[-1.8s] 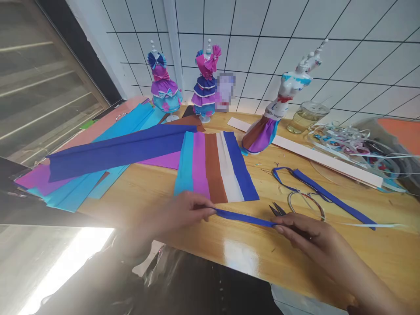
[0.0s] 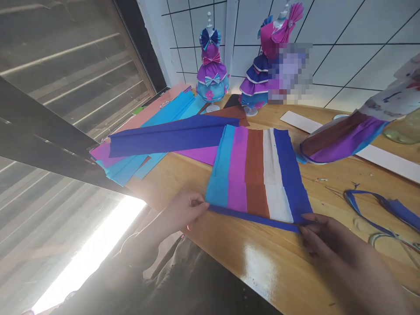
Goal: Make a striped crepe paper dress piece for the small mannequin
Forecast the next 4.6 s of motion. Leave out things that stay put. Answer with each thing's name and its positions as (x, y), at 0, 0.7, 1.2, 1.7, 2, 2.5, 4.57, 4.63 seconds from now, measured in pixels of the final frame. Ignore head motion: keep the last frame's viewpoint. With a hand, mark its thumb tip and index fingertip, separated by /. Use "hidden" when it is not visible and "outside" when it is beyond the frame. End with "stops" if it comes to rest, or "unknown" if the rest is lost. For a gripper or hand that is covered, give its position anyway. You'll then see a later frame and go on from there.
left hand: (210, 204)/(200, 215) (210, 202)/(201, 212) (210, 202)/(201, 211) (200, 199)/(199, 207) (193, 207)/(193, 209) (189, 224)/(201, 225) (242, 182)/(244, 175) (241, 183)/(243, 175)
right hand: (302, 229)/(300, 221) (298, 224)/(296, 215) (301, 224)/(297, 215) (312, 234)/(304, 216) (319, 239)/(308, 230) (335, 232)/(328, 225) unknown

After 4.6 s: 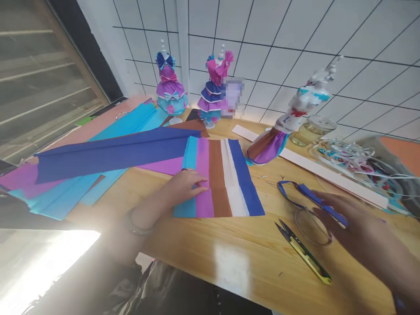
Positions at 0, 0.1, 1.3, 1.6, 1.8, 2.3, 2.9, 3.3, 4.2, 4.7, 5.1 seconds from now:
striped crepe paper sheet: (217, 177) (217, 177) (217, 177) (217, 177) (217, 177) (217, 177) (218, 180) (219, 181) (216, 197) (208, 198) (208, 196)
black and yellow thread snips: (304, 251) (304, 251) (295, 242) (296, 245) (294, 244) (274, 223) (272, 214) (274, 205) (272, 195) (254, 166) (251, 164)
left hand: (207, 189)/(209, 183) (206, 190)/(208, 183) (210, 203)/(215, 182) (209, 207)/(215, 186) (209, 207)/(216, 184) (195, 169)/(195, 157) (188, 168)/(186, 152) (189, 168)/(189, 153) (184, 189)/(190, 173) (182, 225)/(189, 223) (219, 243)/(227, 232)

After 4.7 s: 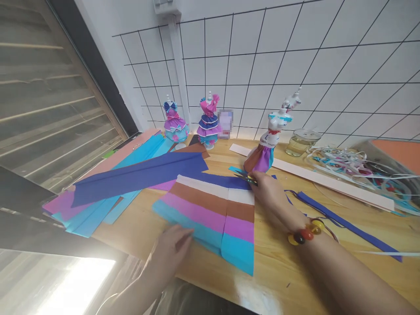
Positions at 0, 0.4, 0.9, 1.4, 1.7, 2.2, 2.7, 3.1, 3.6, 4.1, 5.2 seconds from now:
striped crepe paper sheet: (210, 210) (210, 208) (210, 205) (210, 205) (210, 205) (210, 206) (212, 204) (220, 210) (216, 208) (213, 209) (235, 206)
black and yellow thread snips: (248, 178) (245, 177) (287, 245) (277, 251) (271, 245) (267, 245) (276, 237) (282, 231) (274, 224) (252, 205) (286, 188)
left hand: (189, 236)/(195, 234) (222, 250)/(228, 240) (223, 239)/(226, 246) (222, 242)/(223, 249) (223, 245)/(221, 253) (219, 238)/(221, 239) (237, 223)/(232, 224) (240, 215)/(237, 231) (238, 212)/(239, 224) (219, 185)/(230, 189) (285, 233)/(287, 215)
right hand: (253, 183)/(248, 179) (251, 181)/(245, 175) (275, 247)/(273, 253) (262, 253)/(253, 247) (257, 250)/(252, 245) (256, 253)/(256, 256) (259, 241)/(262, 245) (262, 231)/(263, 234) (250, 222)/(250, 228) (231, 202)/(230, 209) (275, 193)/(266, 196)

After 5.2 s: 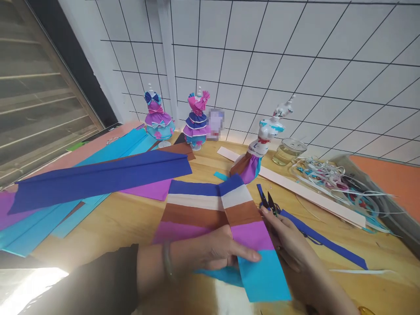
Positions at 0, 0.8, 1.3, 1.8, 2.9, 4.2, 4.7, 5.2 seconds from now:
striped crepe paper sheet: (215, 223) (210, 218) (206, 198) (209, 199) (209, 200) (208, 202) stops
black and yellow thread snips: (271, 206) (248, 188) (265, 182) hidden (263, 269) (260, 266) (260, 260) (262, 259)
left hand: (266, 265)/(270, 237) (255, 241)/(252, 206) (238, 210)/(236, 195) (244, 214)/(242, 201) (242, 215)/(244, 204) (244, 217)/(246, 204) (244, 218)/(246, 206) (244, 221)/(247, 210)
right hand: (260, 211)/(249, 211) (234, 191)/(234, 198) (252, 185)/(250, 195) unknown

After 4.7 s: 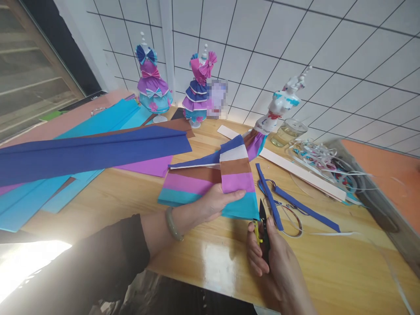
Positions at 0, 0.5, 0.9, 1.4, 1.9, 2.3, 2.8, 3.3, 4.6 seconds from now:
black and yellow thread snips: (262, 227) (263, 226) (262, 224) (262, 224) (263, 220) (263, 219) (263, 218) (263, 217) (263, 211)
left hand: (249, 192)/(250, 181) (250, 194)/(250, 185) (250, 195)/(250, 185) (251, 195)/(250, 185) (252, 197)/(251, 184) (252, 197)/(250, 183) (252, 197)/(251, 186) stops
right hand: (267, 216)/(249, 229) (269, 215)/(251, 228) (267, 215)/(251, 228) (266, 215)/(250, 228) (267, 209)/(252, 225) (265, 210)/(253, 229) (263, 208)/(259, 238) (264, 205)/(252, 226) (266, 200)/(256, 232)

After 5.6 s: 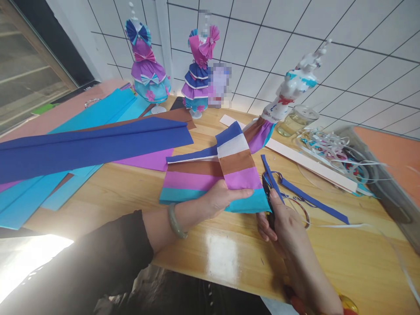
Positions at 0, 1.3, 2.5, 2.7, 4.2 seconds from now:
black and yellow thread snips: (270, 201) (269, 199) (267, 195) stops
left hand: (258, 193)/(257, 178) (250, 180)/(250, 168) stops
right hand: (268, 191)/(266, 227) (271, 195)/(267, 228) (270, 190)/(260, 220) (269, 188)/(261, 221) (268, 188)/(263, 226)

